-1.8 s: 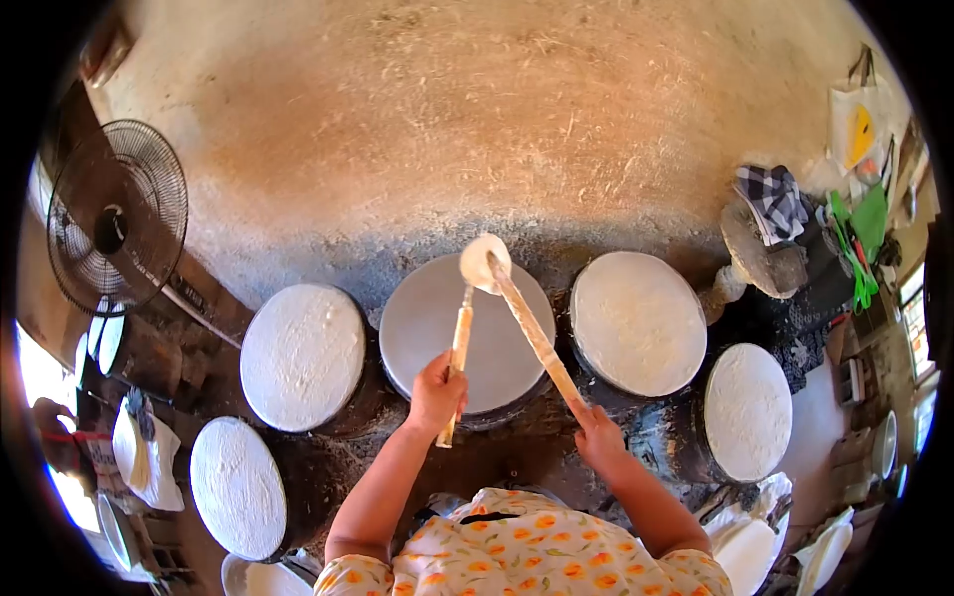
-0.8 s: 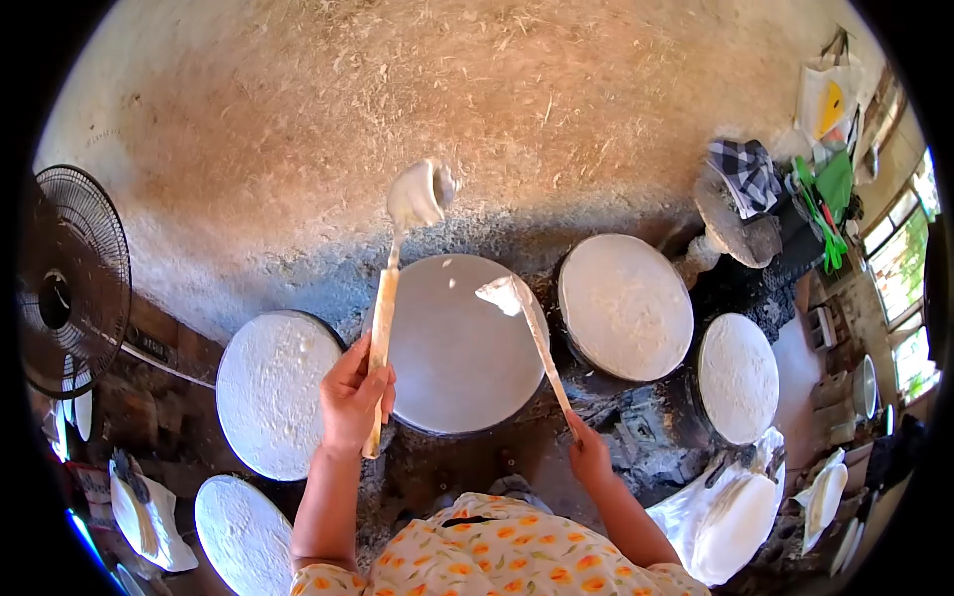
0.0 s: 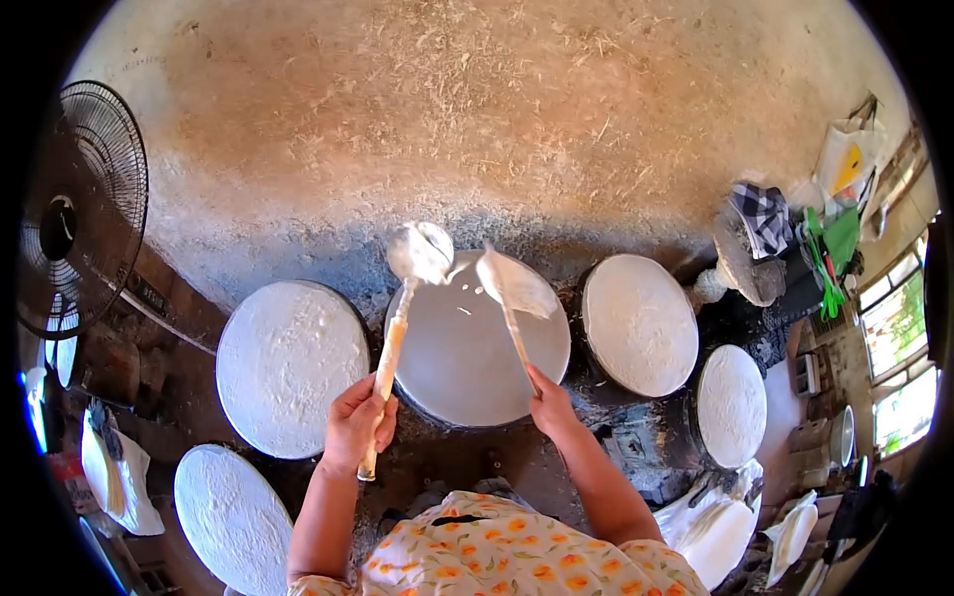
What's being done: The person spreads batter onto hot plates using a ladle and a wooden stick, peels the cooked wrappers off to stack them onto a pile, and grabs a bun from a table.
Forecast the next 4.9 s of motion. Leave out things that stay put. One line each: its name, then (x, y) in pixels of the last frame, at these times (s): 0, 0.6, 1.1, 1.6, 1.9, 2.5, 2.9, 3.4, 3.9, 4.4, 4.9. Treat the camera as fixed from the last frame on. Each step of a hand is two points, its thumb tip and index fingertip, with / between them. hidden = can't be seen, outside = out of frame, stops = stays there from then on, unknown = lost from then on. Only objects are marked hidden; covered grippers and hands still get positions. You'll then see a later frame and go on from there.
metal ladle with wooden handle: (395, 340) (377, 347) (399, 369) (394, 380) (390, 404) (391, 411) (414, 437) (400, 465) (378, 500) (399, 472) (425, 441)
long flat wooden stick: (516, 331) (523, 321) (517, 326) (494, 338) (484, 376) (497, 338) (522, 340) (472, 421) (467, 440) (557, 408) (568, 389)
left hand: (380, 395)/(392, 390) (358, 419)/(382, 396) (392, 432)/(402, 431) (395, 447)/(405, 428) (396, 466)/(405, 450) (403, 470)/(406, 444) (429, 487)/(429, 466) (402, 521)/(411, 499) (378, 546)/(390, 536) (394, 524)/(406, 519) (418, 495)/(427, 494)
right hand: (537, 399)/(532, 366) (550, 384)/(540, 355) (554, 381)/(542, 356) (560, 379)/(538, 357) (576, 395)/(546, 387) (567, 369)/(543, 352) (579, 380)/(560, 363) (543, 478)/(530, 459) (514, 504)/(499, 482) (573, 484)/(565, 461) (589, 455)/(585, 431)

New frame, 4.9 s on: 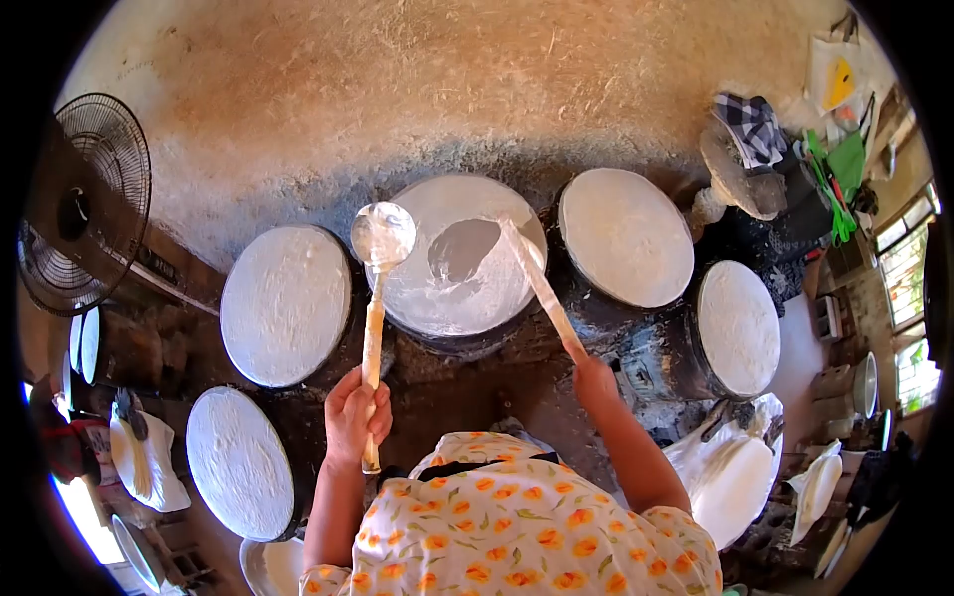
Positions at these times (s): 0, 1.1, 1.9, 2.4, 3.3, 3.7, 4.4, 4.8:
metal ladle with wooden handle: (374, 328) (357, 304) (381, 340) (386, 334) (389, 314) (404, 288) (358, 316) (148, 504)
long flat wooden stick: (547, 298) (547, 254) (524, 284) (496, 257) (472, 271) (471, 281) (487, 262) (487, 291)
left hand: (369, 385)/(377, 385) (348, 380)/(369, 354) (382, 400)/(393, 394) (385, 384)/(395, 387) (386, 361)/(393, 365) (411, 317)/(416, 324) (339, 374)/(366, 352) (204, 571)/(183, 515)
right hand: (577, 370)/(568, 342) (580, 324)/(572, 291) (555, 329)/(540, 299) (534, 297)/(520, 269) (533, 357)/(517, 316) (520, 331)/(502, 295) (523, 308)/(510, 276) (536, 364)/(517, 332)

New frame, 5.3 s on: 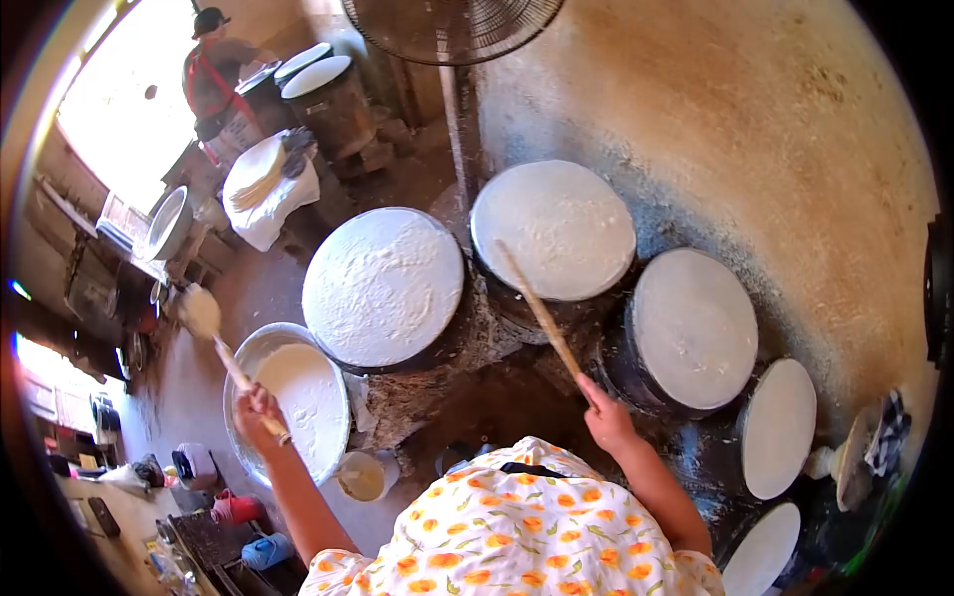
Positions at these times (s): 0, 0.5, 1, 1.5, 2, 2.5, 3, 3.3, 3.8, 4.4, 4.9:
long flat wooden stick: (546, 320) (487, 400) (667, 462) (705, 587) outside outside outside outside outside outside outside
thin round white wrapper: (762, 551) (762, 551) (762, 551) (762, 551) (762, 551) (757, 565) (757, 571) (767, 575) hidden outside outside
left hand: (243, 392)/(248, 380) (331, 413)/(333, 415) (453, 376)/(455, 382) (690, 451)/(688, 448) (753, 490)/(754, 488) (739, 549)/(743, 547) (723, 581)/(729, 581) (769, 563)/(768, 560) outside outside outside
right hand: (593, 410)/(584, 376) (551, 451)/(519, 431) (629, 538)/(655, 514) outside outside outside outside outside outside outside outside

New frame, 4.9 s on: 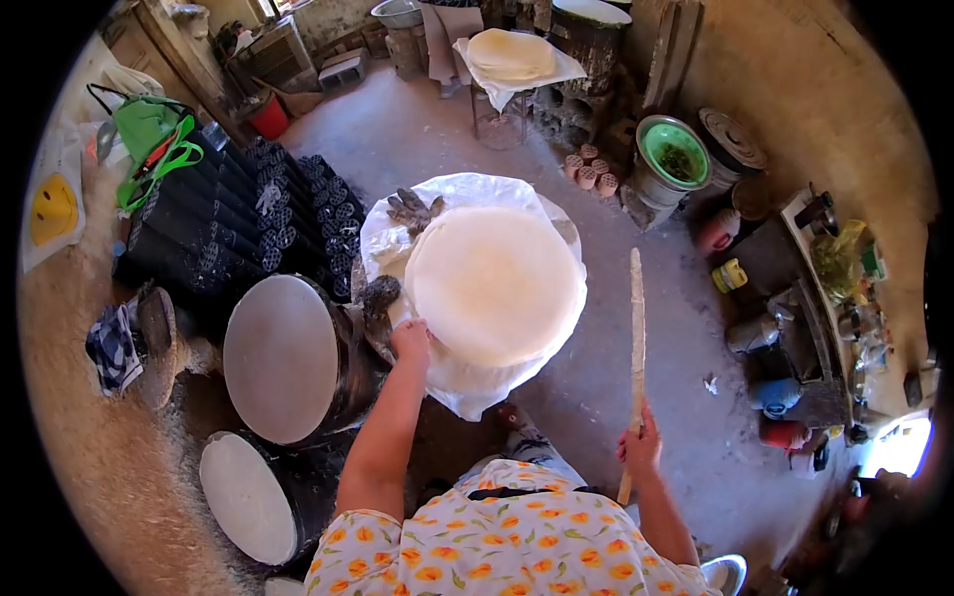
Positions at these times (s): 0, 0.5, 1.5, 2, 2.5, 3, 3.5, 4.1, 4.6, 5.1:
long flat wooden stick: (638, 370) (661, 414) (786, 449) (796, 467) (788, 478) (792, 466) (792, 460) (775, 460) (791, 457) (795, 464)
steamed stuffed bun: hidden hidden hidden hidden (862, 355) (862, 355) (862, 355) (856, 353) (864, 351) (898, 365)
left hand: (424, 319)/(425, 321) (487, 445)/(489, 455) (698, 356)/(696, 355) (815, 333)/(813, 333) (871, 344)/(873, 345) (864, 351)/(860, 350) (863, 348)/(862, 349) (851, 350)/(850, 351) (859, 349)/(860, 349) (898, 357)/(893, 362)
right hand: (629, 435)/(642, 400) (643, 489)/(661, 461) (760, 487)/(769, 476) (779, 484)/(782, 482) (778, 492)/(779, 489) (791, 466)/(789, 467) (793, 456)/(790, 458) (775, 455)/(771, 458) (791, 455)/(789, 456) (792, 465)/(791, 465)

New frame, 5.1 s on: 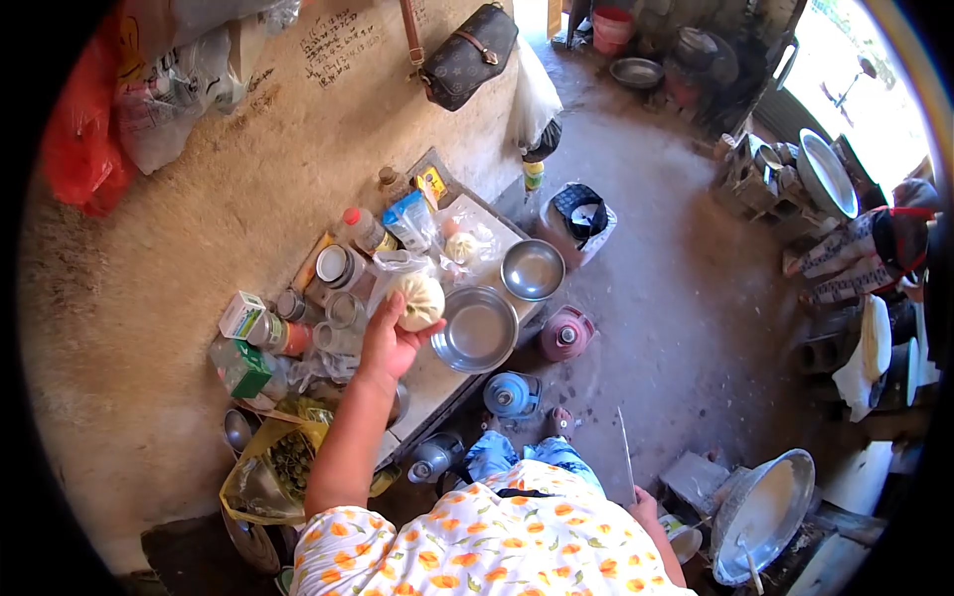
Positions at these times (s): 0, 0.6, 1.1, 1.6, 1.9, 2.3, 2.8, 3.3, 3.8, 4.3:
long flat wooden stick: (628, 457) (648, 474) (748, 488) (728, 590) outside outside outside outside outside outside
steamed stuffed bun: (417, 301) (605, 454) (617, 549) outside outside hidden hidden hidden hidden hidden
left hand: (393, 292)/(411, 282) (569, 479)/(610, 378) (615, 559)/(633, 537) outside outside unknown
right hand: (631, 504)/(630, 484) (641, 520)/(645, 501) (661, 568)/(691, 555) outside outside outside outside outside outside outside

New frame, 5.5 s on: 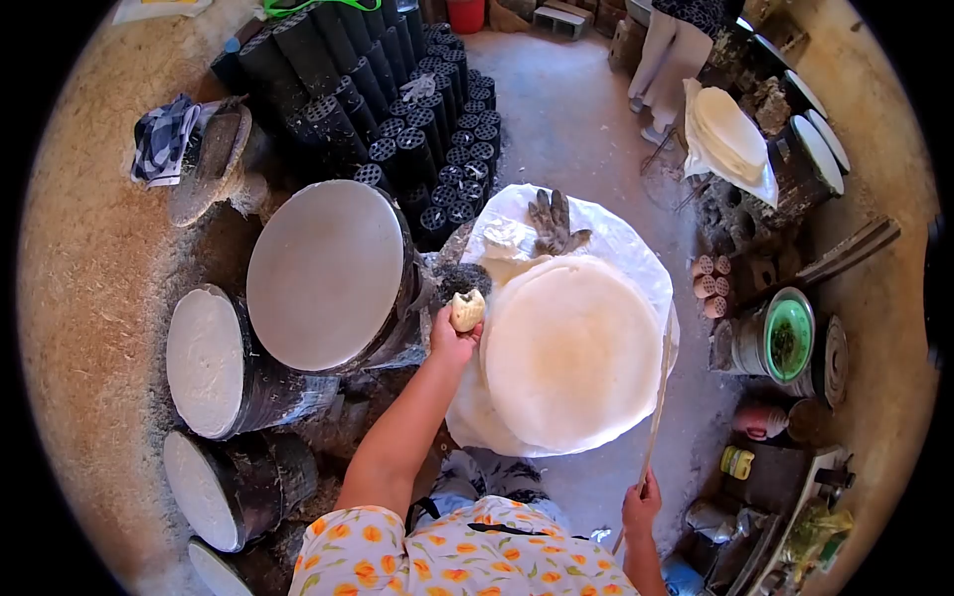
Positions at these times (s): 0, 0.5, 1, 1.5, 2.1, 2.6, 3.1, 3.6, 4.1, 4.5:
long flat wooden stick: (656, 417) (651, 387) (396, 347) outside outside outside outside outside outside outside
left hand: (449, 302)/(464, 301) (452, 314)/(463, 331) (381, 566)/(396, 563) outside outside outside outside unknown
right hand: (632, 487)/(645, 466) (630, 477)/(644, 451) (497, 412)/(475, 390) (370, 589)/(348, 594) outside outside outside outside outside outside

